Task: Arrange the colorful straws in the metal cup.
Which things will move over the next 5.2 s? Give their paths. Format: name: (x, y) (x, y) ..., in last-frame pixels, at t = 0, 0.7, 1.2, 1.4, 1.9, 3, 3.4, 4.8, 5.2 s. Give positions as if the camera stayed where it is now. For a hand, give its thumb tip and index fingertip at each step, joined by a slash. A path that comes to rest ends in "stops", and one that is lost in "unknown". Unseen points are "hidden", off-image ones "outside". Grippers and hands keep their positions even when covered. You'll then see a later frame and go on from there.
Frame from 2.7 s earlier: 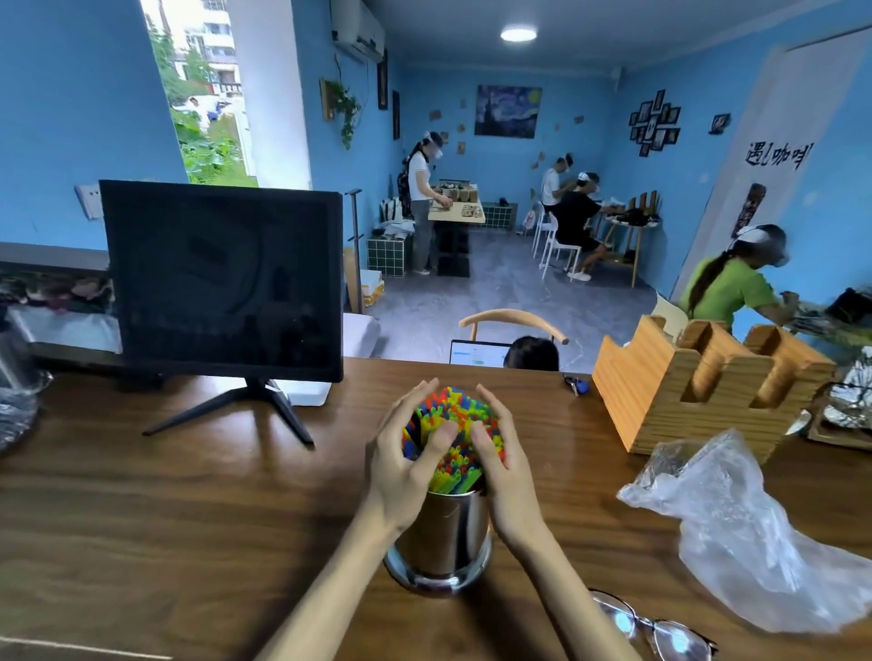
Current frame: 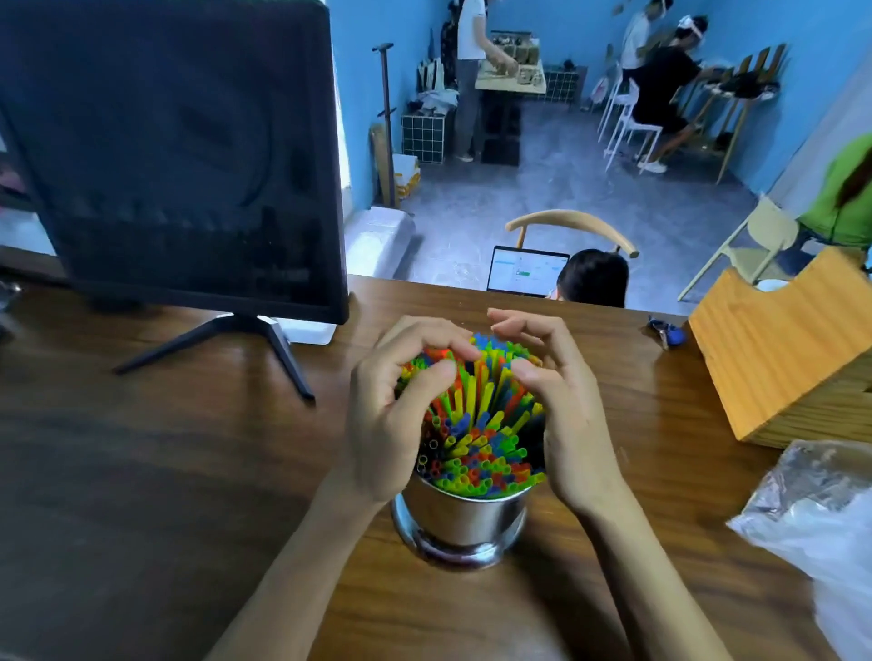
green and yellow straws: hidden hidden (490, 364) (481, 365) (473, 282) (503, 317) (487, 365) hidden hidden
left hand: (455, 361)/(478, 362) (487, 377)/(505, 341) (497, 345)/(502, 300) (488, 321)/(497, 285) (440, 217)/(447, 184) (452, 357)/(463, 343) (450, 347)/(461, 327) (469, 358)/(477, 318) (483, 364)/(498, 333)
right hand: (518, 362)/(494, 332) (501, 408)/(504, 390) (483, 361)/(492, 345) (463, 374)/(471, 350) (485, 347)/(475, 325) (488, 299)/(509, 191) (457, 352)/(446, 309) (494, 373)/(495, 356) (499, 356)/(498, 336)

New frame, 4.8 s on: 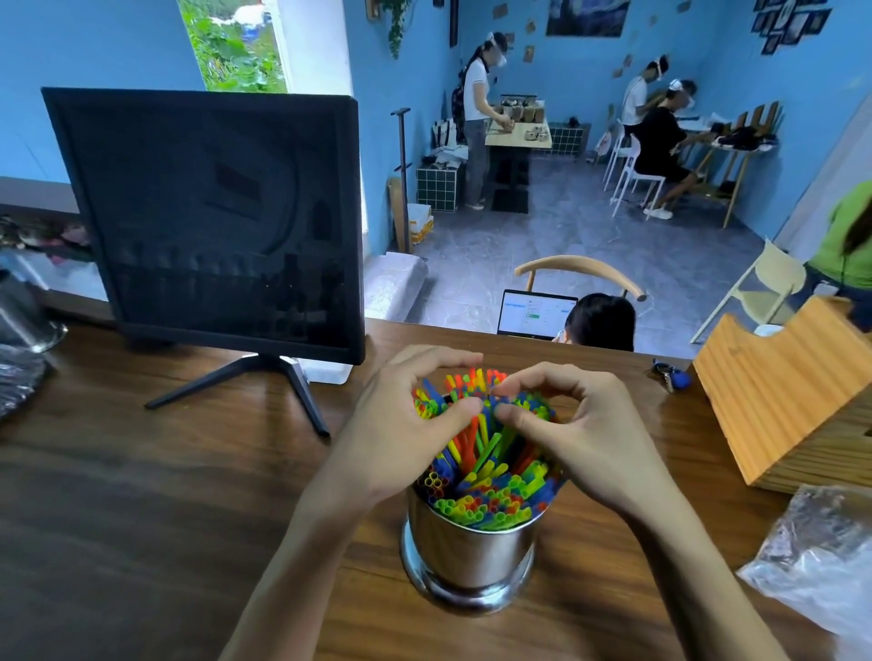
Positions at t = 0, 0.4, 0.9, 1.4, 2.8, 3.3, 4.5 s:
blue and green straws: hidden (499, 414) (521, 378) (536, 319) (483, 419) hidden hidden
left hand: (475, 396)/(482, 360) (487, 402)/(501, 374) (534, 400)/(511, 362) (536, 384)/(539, 362) (505, 388)/(510, 358) (455, 357)/(468, 348) (476, 400)/(474, 386)
right hand: (498, 411)/(499, 394) (501, 394)/(500, 376) (507, 340)/(521, 314) (576, 221)/(594, 191) (510, 420)/(496, 391) (512, 413)/(508, 388) (631, 286)/(625, 254)

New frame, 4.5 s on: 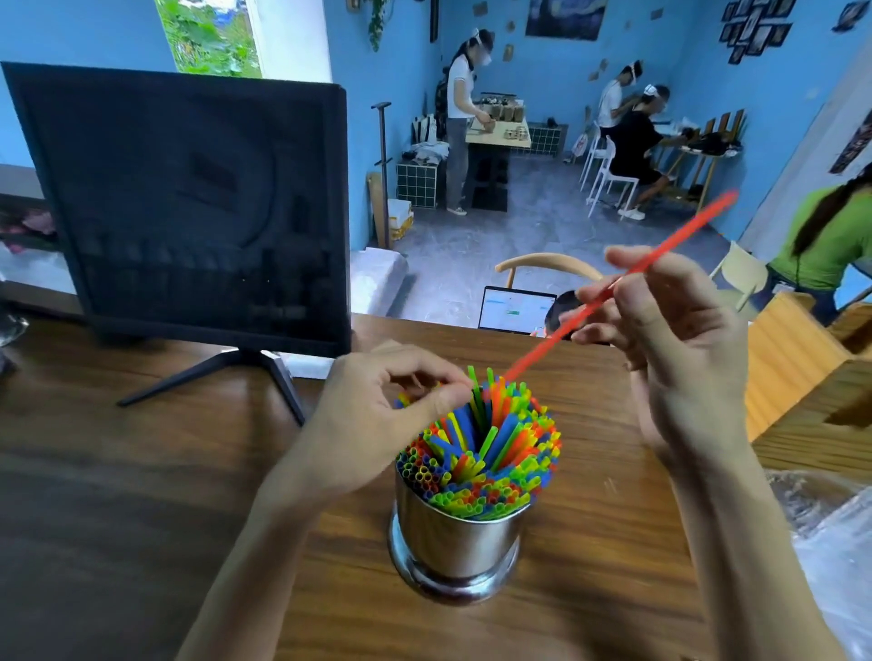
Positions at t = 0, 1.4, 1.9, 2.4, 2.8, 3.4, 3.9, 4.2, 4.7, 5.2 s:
blue and orange straws: hidden hidden (487, 343) (499, 309) (568, 308) hidden hidden hidden hidden hidden
single blue straw: hidden hidden hidden hidden hidden hidden hidden (465, 381) (442, 344) (540, 330)
left hand: (470, 391)/(468, 377) (487, 372)/(478, 377) (472, 277)/(493, 275) (373, 262)/(389, 249) (430, 340)/(440, 334) (443, 371)/(448, 351) (449, 359)/(467, 332) (443, 334)/(460, 309) (367, 290)/(367, 265) (421, 371)/(435, 343)
right hand: (623, 279)/(618, 247) (512, 356)/(498, 359) (476, 372)/(460, 360) (556, 338)/(548, 313) (630, 301)/(623, 283) (475, 408)/(470, 396) (472, 398)/(467, 373) (464, 399)/(460, 386) (485, 386)/(474, 364) (623, 302)/(630, 282)

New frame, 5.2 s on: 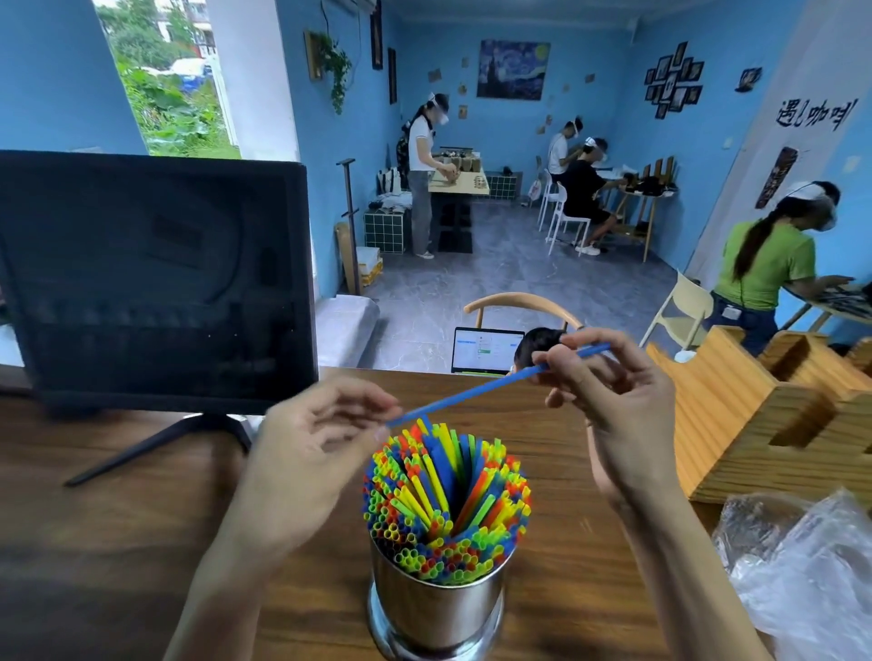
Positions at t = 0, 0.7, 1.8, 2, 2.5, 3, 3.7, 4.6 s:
single blue straw: (496, 384) (446, 441) hidden hidden hidden hidden hidden hidden
orange and green straws: hidden hidden (487, 395) (480, 392) (497, 427) hidden hidden hidden
pair of blue straws: hidden hidden hidden hidden hidden hidden (470, 424) (474, 373)
left hand: (387, 431)/(397, 404) (420, 432)/(421, 437) (381, 406)/(387, 380) (380, 418)/(389, 392) (454, 482)/(450, 467) (427, 442)/(428, 438) (479, 428)/(495, 388) (371, 386)/(360, 373)
right hand: (565, 356)/(572, 335) (456, 444)/(454, 408) (525, 393)/(527, 389) (547, 379)/(552, 363) (511, 384)/(529, 328) (459, 448)/(454, 399) (443, 454)/(431, 449) (567, 360)/(539, 357)

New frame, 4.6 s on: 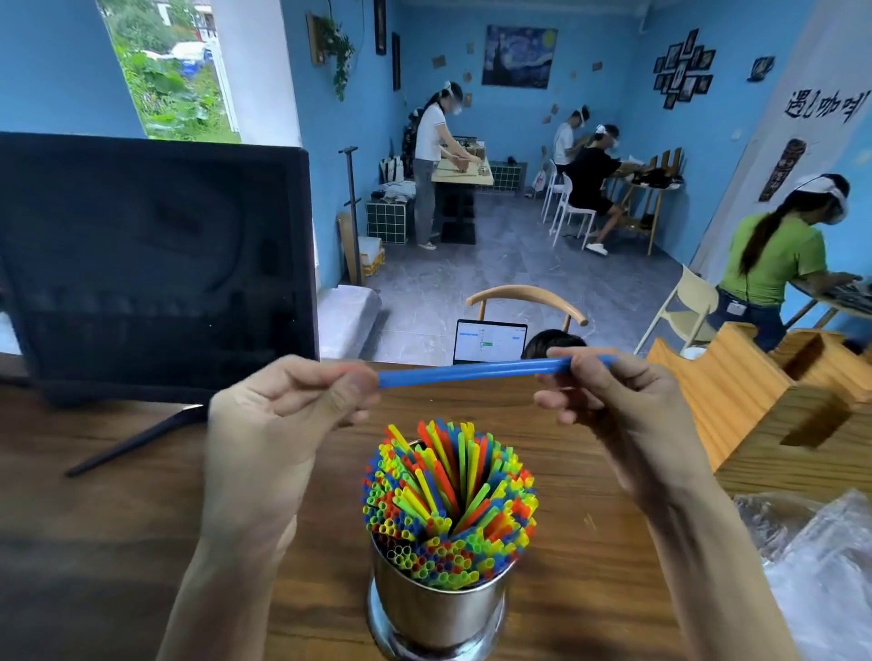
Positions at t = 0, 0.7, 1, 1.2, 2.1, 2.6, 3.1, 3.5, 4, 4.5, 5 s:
orange and green straws: hidden hidden hidden hidden (387, 395) (421, 372) (519, 398) hidden hidden hidden hidden
few orange straws: hidden hidden hidden hidden hidden hidden hidden hidden (448, 457) (449, 426) (472, 366)
left hand: (377, 384)/(364, 369) (430, 445)/(409, 419) (433, 618)/(448, 473) (449, 631)/(468, 480) (333, 317)/(320, 269) (300, 339)/(282, 323) (454, 493)/(447, 465) (425, 442)/(430, 402) (450, 419)/(461, 401) (449, 389)/(433, 345) (352, 369)/(334, 351)
right hand: (581, 358)/(550, 354) (448, 464)/(443, 453) (459, 443)/(443, 450) (456, 444)/(442, 450) (436, 466)/(419, 451) (516, 393)/(517, 393) (563, 339)/(593, 289) (444, 456)/(431, 440) (433, 459)/(426, 426) (428, 454)/(415, 435) (558, 386)/(529, 367)

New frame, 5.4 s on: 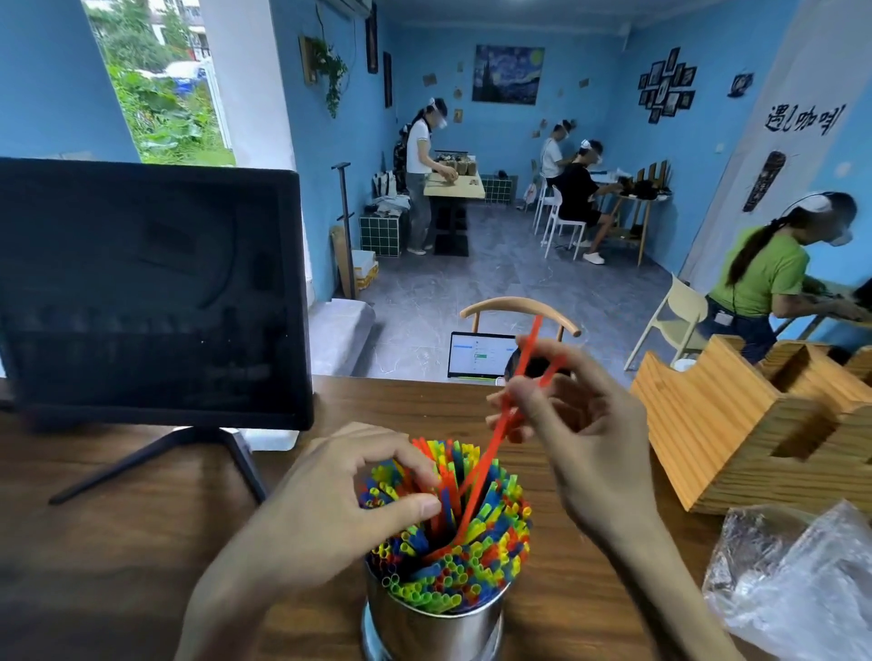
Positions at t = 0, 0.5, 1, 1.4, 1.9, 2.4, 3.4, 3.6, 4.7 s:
shiny metal cup: (433, 634) (433, 634) (433, 634) (433, 634) (433, 634) (433, 634) (438, 636) (449, 593) (443, 590)
large bunch of colorful straws: (448, 527) (448, 527) (448, 527) (448, 527) (448, 527) (448, 527) (444, 525) (457, 486) (451, 470)
few orange straws: hidden hidden (432, 452) (412, 439) (395, 403) (483, 408) hidden hidden hidden
left hand: (438, 513)/(429, 479) (417, 455)/(427, 451) (416, 412)/(421, 402) (361, 380)/(375, 361) (320, 363)/(301, 342) (399, 458)/(364, 452) (455, 614)/(462, 416) (471, 565)/(472, 434) (450, 490)/(435, 470)
right hand: (517, 385)/(519, 342) (434, 475)/(422, 463) (432, 477)/(426, 444) (428, 487)/(420, 449) (438, 456)/(434, 419) (556, 375)/(536, 368) (470, 435)/(437, 436) (511, 399)/(475, 409) (437, 501)/(432, 485)

